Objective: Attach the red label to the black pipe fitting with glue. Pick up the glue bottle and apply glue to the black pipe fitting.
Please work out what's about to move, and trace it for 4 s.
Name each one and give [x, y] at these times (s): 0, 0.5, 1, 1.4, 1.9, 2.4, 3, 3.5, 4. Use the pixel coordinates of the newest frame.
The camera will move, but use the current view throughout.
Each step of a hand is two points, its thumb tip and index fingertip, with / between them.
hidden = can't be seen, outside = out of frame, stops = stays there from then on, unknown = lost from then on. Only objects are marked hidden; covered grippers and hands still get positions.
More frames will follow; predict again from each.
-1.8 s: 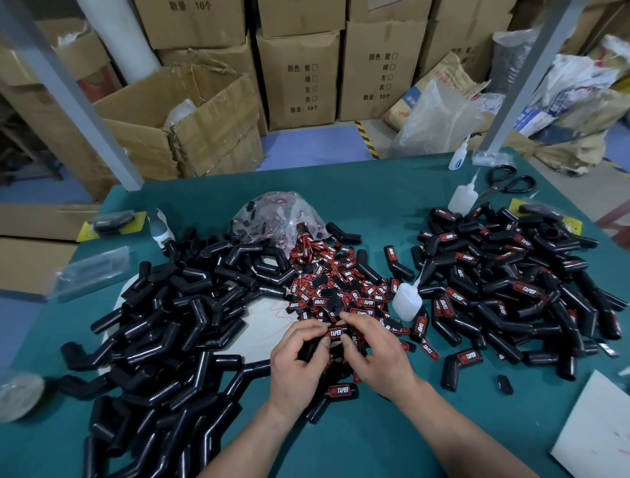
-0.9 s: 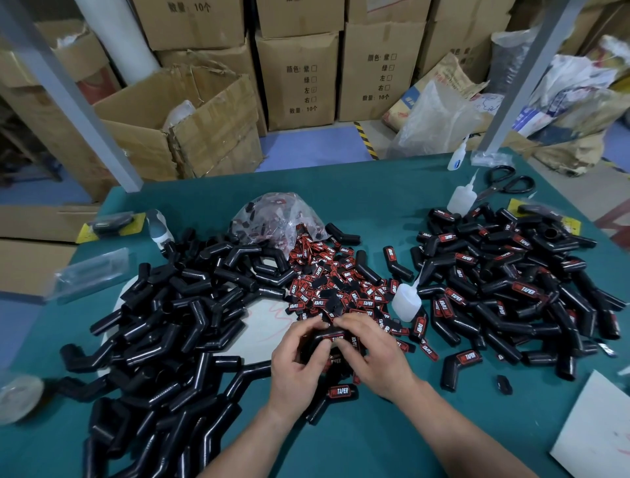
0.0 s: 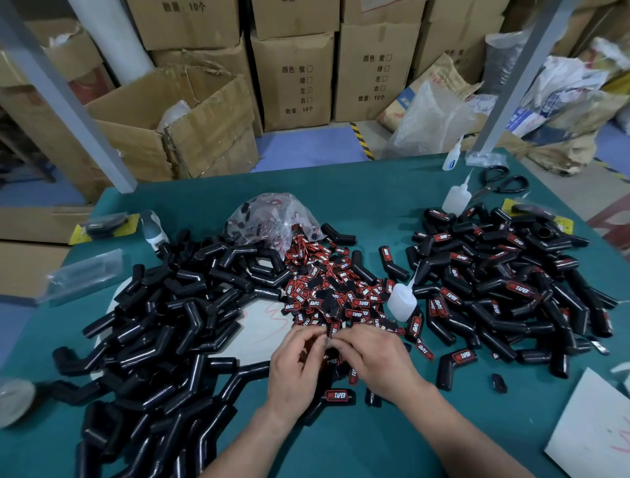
black angled pipe fitting: [274, 281] [278, 282] [279, 298] [308, 312] [306, 311] [312, 314] [320, 319] [325, 321] [326, 322]
translucent white glue bottle: [402, 302] [402, 302] [402, 302] [402, 302] [379, 309] [383, 309] [426, 306] [433, 307] [427, 317]
left hand: [320, 336]/[327, 328] [306, 331]/[301, 309] [283, 318]/[269, 299] [305, 329]/[297, 310] [307, 321]/[299, 303] [308, 322]/[303, 303] [322, 328]/[315, 307] [327, 332]/[325, 307] [330, 331]/[324, 308]
right hand: [333, 339]/[331, 334] [292, 291]/[276, 275] [287, 307]/[288, 295] [404, 307]/[424, 288] [368, 312]/[380, 302] [376, 316]/[383, 301] [428, 304]/[422, 295] [432, 305]/[427, 297] [426, 320]/[427, 312]

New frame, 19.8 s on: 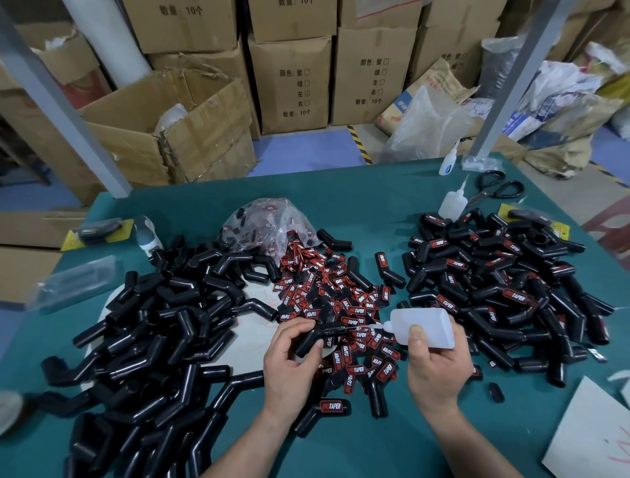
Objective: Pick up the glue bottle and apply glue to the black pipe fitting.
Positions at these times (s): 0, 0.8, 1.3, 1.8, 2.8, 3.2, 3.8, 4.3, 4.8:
translucent white glue bottle: [421, 327] [419, 328] [421, 327] [420, 328] [417, 328] [418, 328] [394, 318] [409, 304] [401, 311]
right hand: [415, 326]/[421, 319] [414, 326]/[424, 318] [416, 324]/[425, 313] [413, 327]/[420, 318] [413, 326]/[425, 317] [413, 326]/[423, 318] [380, 323]/[398, 303] [404, 307]/[413, 296] [390, 315]/[401, 298]

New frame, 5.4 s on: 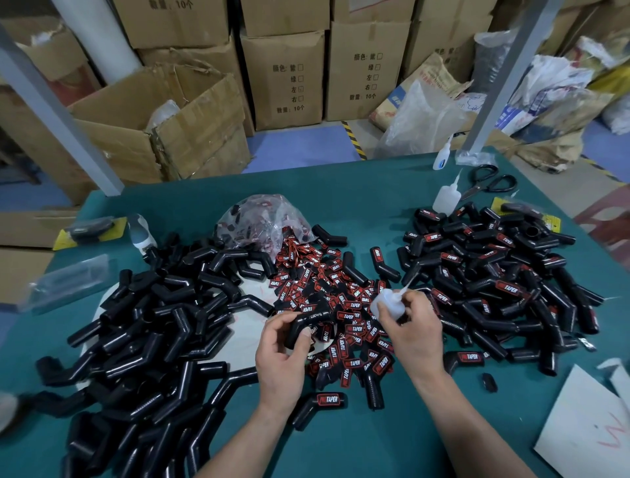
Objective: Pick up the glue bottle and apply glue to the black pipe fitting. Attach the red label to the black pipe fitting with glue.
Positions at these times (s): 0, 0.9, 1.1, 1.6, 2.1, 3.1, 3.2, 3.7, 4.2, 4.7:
black angled pipe fitting: [305, 318] [300, 317] [299, 316] [299, 318] [304, 316] [312, 323] [315, 326] [316, 330] stops
small red label: hidden hidden hidden [335, 353] [336, 323] [337, 322] [339, 317] [329, 328] stops
left hand: [305, 330]/[297, 314] [301, 328]/[292, 313] [301, 328]/[292, 314] [301, 328]/[291, 314] [308, 328]/[295, 310] [316, 332]/[306, 311] [319, 334]/[313, 316] [323, 338]/[315, 319] stops
right hand: [378, 307]/[394, 299] [345, 346]/[341, 334] [341, 356]/[339, 344] [346, 348]/[340, 346] [340, 325]/[339, 310] [344, 322]/[343, 317] [344, 319]/[345, 319] [336, 329]/[336, 328] stops

